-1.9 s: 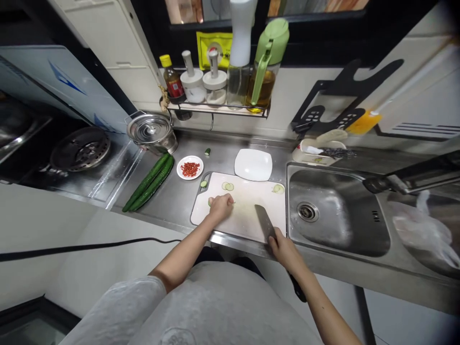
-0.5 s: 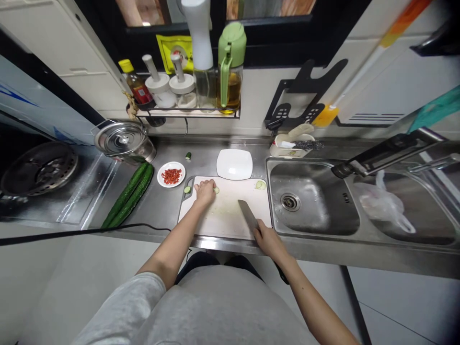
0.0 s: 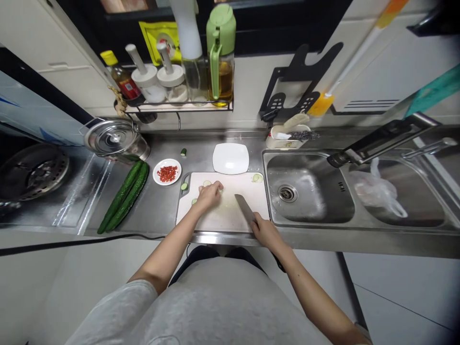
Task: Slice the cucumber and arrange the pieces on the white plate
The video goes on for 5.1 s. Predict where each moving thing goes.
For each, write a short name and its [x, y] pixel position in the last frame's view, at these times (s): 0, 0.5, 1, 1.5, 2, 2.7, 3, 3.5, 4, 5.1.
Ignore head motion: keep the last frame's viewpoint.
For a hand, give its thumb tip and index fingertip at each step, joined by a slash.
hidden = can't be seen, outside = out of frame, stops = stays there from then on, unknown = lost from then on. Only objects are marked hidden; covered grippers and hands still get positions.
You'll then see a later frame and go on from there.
black-handled cleaver: [249, 216] [239, 215] [235, 215] [234, 216] [234, 216] [241, 223] [253, 219] [256, 213] [252, 214] [250, 213]
thin cucumber slice: [220, 190] [222, 202] [223, 202] [223, 202] [223, 202] [223, 202] [225, 201] [225, 203] [214, 203] hidden
left hand: [216, 192]/[222, 189] [215, 199]/[219, 195] [217, 199]/[219, 195] [217, 199]/[219, 195] [217, 199]/[218, 196] [217, 199]/[219, 196] [222, 201]/[220, 197] [219, 200]/[223, 198] [210, 203]/[214, 200] [203, 186]/[203, 181]
right hand: [253, 222]/[252, 217] [247, 225]/[245, 220] [243, 223]/[240, 219] [243, 225]/[237, 219] [245, 228]/[238, 221] [253, 237]/[246, 229] [259, 228]/[258, 226] [261, 222]/[261, 220] [257, 223]/[257, 221] [256, 221]/[255, 219]

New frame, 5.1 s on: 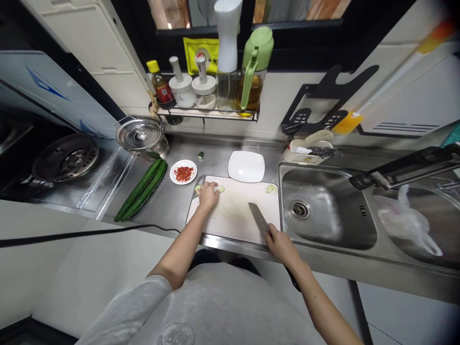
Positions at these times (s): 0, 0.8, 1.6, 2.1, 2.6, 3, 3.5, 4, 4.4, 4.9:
black-handled cleaver: [262, 224] [272, 225] [251, 222] [248, 222] [246, 221] [245, 222] [250, 231] [267, 238] [277, 226] [275, 218]
thin cucumber slice: [220, 189] [232, 201] [232, 208] stops
left hand: [217, 190]/[217, 185] [230, 200]/[233, 199] [227, 204]/[230, 201] [228, 203]/[230, 201] [227, 203]/[230, 201] [226, 204]/[230, 201] [226, 204]/[230, 201] [231, 208]/[232, 205] stops
right hand: [267, 233]/[266, 231] [268, 234]/[267, 232] [252, 234]/[249, 231] [250, 233]/[247, 230] [250, 234]/[246, 229] [249, 234]/[245, 229] [257, 243]/[250, 235] [264, 240]/[264, 237] [274, 222]/[272, 226] [273, 216]/[278, 212]

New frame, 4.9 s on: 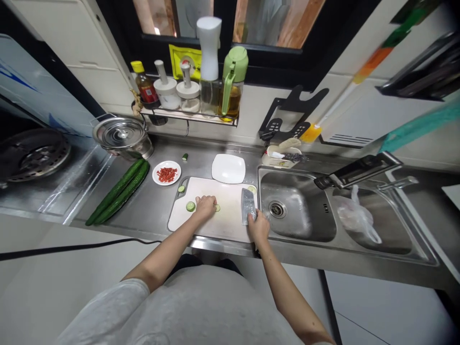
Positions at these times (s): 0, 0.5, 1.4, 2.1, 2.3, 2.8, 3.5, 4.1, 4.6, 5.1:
black-handled cleaver: [249, 212] [242, 211] [242, 204] stops
white square plate: [229, 169] [229, 169] [229, 169] [229, 168] [227, 171] [221, 201] [217, 205] stops
thin cucumber slice: [217, 208] [203, 207] [194, 206] [194, 206] [193, 206] [192, 207] [189, 205] stops
left hand: [212, 207]/[215, 206] [204, 206]/[201, 206] [196, 209]/[197, 199] [193, 208]/[196, 205] [192, 208]/[196, 205] [192, 211]/[195, 199] [189, 207]/[184, 204] stops
right hand: [251, 214]/[255, 210] [249, 212]/[250, 207] [246, 175]/[249, 171] [240, 172]/[241, 174] [240, 175]/[243, 178] [235, 205]/[241, 210] [233, 209]/[237, 214] [234, 207]/[239, 203] [192, 203]/[192, 203] [190, 202]/[191, 204]

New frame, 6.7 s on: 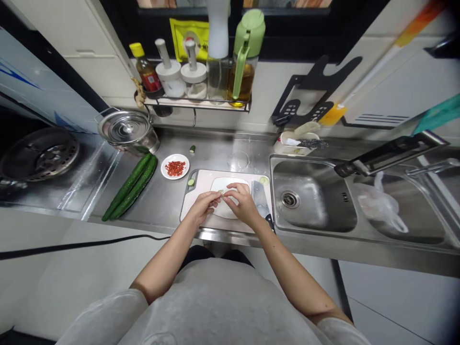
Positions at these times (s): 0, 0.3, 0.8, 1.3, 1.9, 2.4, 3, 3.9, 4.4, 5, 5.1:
thin cucumber slice: [221, 195] [224, 197] [230, 195] [232, 187] [231, 185] stops
left hand: [222, 193]/[221, 197] [224, 193]/[223, 199] [231, 194]/[225, 199] [231, 189]/[229, 190] [229, 185]/[229, 180] [227, 185]/[227, 182] [228, 184]/[228, 182] [221, 179]/[221, 178] [197, 199]/[194, 197] [202, 201]/[199, 198] [202, 201]/[199, 198]
right hand: [225, 197]/[223, 197] [229, 200]/[225, 200] [232, 197]/[230, 199] [232, 191]/[232, 193] [234, 185]/[235, 187] [233, 190]/[233, 189] [232, 190]/[232, 188] [237, 187]/[236, 183] [251, 200]/[249, 197] [248, 206]/[246, 204] [248, 207]/[246, 204]

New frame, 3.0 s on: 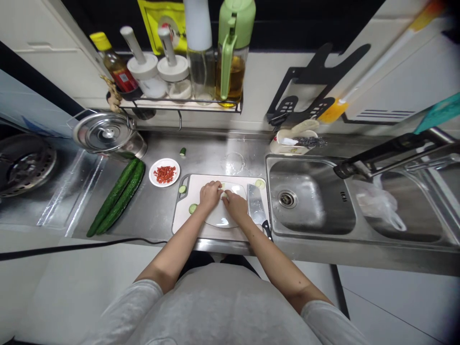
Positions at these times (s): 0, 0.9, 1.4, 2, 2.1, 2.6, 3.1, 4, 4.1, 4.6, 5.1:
thin cucumber slice: [193, 209] [193, 209] [193, 209] [194, 209] [194, 209] [195, 209] [195, 208] [215, 208] [216, 208] [216, 212] [217, 214]
left hand: [221, 190]/[221, 188] [213, 186]/[214, 184] [188, 208]/[185, 206] [193, 210]/[190, 207] [193, 210]/[191, 207] [193, 210]/[191, 210] [194, 209]/[192, 210] [204, 201]/[214, 210] [208, 202]/[216, 209] [217, 217]/[217, 215] [216, 215]/[213, 210]
right hand: [225, 197]/[226, 194] [230, 194]/[230, 189] [245, 208]/[243, 205] [243, 216]/[241, 212] [242, 217]/[240, 213] [241, 219]/[238, 214] [237, 218]/[235, 215] [217, 206]/[219, 207] [218, 205]/[219, 206] [216, 208]/[218, 208] [220, 209]/[220, 210]

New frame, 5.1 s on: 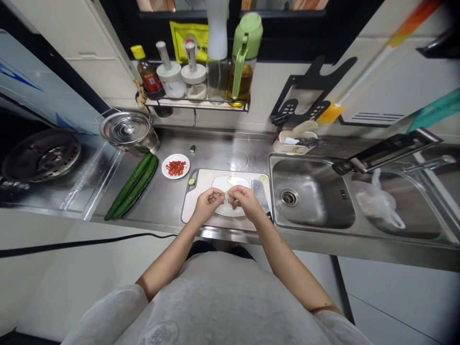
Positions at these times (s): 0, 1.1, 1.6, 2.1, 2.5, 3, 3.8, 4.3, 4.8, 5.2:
thin cucumber slice: [226, 197] [228, 194] [231, 186] stops
left hand: [226, 197]/[223, 194] [228, 198]/[225, 190] [228, 188]/[228, 185] [226, 184]/[227, 183] [227, 184]/[226, 183] [230, 184]/[227, 185] [229, 182]/[227, 184] [211, 183]/[210, 183] [201, 200]/[198, 196] [199, 201]/[199, 199]
right hand: [229, 192]/[230, 194] [231, 193]/[235, 196] [233, 183]/[236, 185] [234, 181]/[234, 182] [234, 181]/[235, 180] [239, 183]/[242, 183] [234, 186]/[239, 186] [248, 185]/[249, 189] [250, 196]/[251, 200] [249, 200]/[249, 203]

